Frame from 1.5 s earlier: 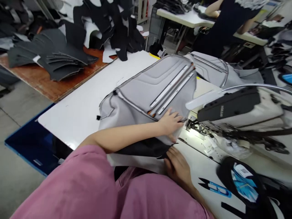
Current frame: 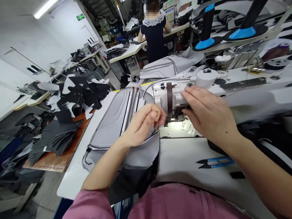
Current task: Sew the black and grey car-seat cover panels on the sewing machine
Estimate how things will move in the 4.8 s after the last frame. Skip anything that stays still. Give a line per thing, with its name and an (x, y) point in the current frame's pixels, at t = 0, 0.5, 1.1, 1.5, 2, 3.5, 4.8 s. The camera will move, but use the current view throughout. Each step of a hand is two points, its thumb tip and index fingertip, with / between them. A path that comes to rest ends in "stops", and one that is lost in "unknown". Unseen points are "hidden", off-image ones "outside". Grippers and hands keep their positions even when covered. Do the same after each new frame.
blue thread snips: (216, 162) (216, 162) (216, 162) (216, 162) (216, 162) (172, 133) hidden
right hand: (185, 107)/(181, 93) (186, 108)/(182, 93) (174, 129)/(166, 124) (170, 124)/(170, 121) (171, 124)/(171, 124) (171, 135)/(174, 133) (167, 129)/(169, 128)

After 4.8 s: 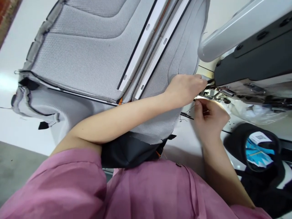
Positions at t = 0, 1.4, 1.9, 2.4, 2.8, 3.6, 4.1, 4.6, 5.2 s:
grey and black car-seat cover: (112, 76) (112, 76) (115, 87) (118, 96) (124, 100) (128, 105) (128, 106) (132, 92) (134, 84)
right hand: (198, 103)/(195, 102) (202, 95)/(198, 101) unknown

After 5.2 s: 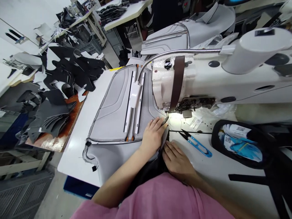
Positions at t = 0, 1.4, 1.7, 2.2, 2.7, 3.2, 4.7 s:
grey and black car-seat cover: (127, 122) (128, 114) (129, 109) (129, 108) (128, 108) (129, 106) (129, 95)
left hand: (162, 132)/(168, 126) (169, 129)/(161, 111) (166, 121)/(161, 106) (158, 137)/(158, 134) (157, 138)/(163, 132) (163, 134)/(166, 128) (155, 116)/(158, 115)
right hand: (167, 157)/(162, 151) (171, 144)/(165, 138) (168, 135)/(165, 133) (168, 139)/(164, 136) (167, 137)/(164, 131) (174, 141)/(169, 138) (156, 118)/(155, 118)

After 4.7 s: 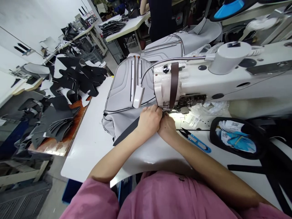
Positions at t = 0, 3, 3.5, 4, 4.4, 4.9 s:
left hand: (156, 115)/(159, 114) (161, 125)/(166, 122) (162, 120)/(164, 120) (163, 125)/(166, 120) (163, 123)/(164, 120) (163, 120)/(165, 117)
right hand: (157, 118)/(156, 118) (154, 140)/(150, 141) (157, 136)/(154, 134) (159, 136)/(158, 130) (155, 137)/(161, 130) (155, 138)/(160, 127)

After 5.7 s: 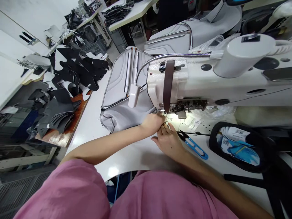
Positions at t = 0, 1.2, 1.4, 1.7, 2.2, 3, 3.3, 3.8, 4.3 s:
grey and black car-seat cover: (127, 92) (127, 92) (127, 91) (127, 90) (128, 89) (130, 87) (130, 86) (117, 98) (115, 103)
left hand: (160, 121)/(161, 122) (160, 119)/(159, 118) (161, 118)/(159, 119) (161, 116)/(160, 119) (161, 119)/(160, 118) (161, 112)/(160, 114) (160, 112)/(162, 111) (139, 129)/(145, 125) (136, 129)/(140, 123)
right hand: (153, 137)/(159, 129) (152, 134)/(160, 124) (151, 134)/(160, 123) (152, 133)/(160, 124) (155, 131)/(161, 121) (157, 129)/(160, 121) (169, 138)/(168, 133) (155, 134)/(153, 129) (148, 128)/(153, 118)

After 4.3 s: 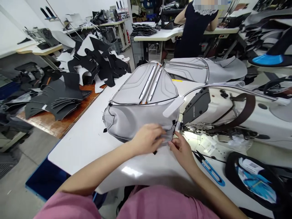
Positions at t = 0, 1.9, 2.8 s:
grey and black car-seat cover: (141, 106) (128, 144) (117, 139)
left hand: (163, 140)/(165, 133) (128, 106)/(126, 107) (96, 104)/(99, 110)
right hand: (169, 141)/(172, 131) (136, 116)/(137, 98) (136, 129)/(121, 126)

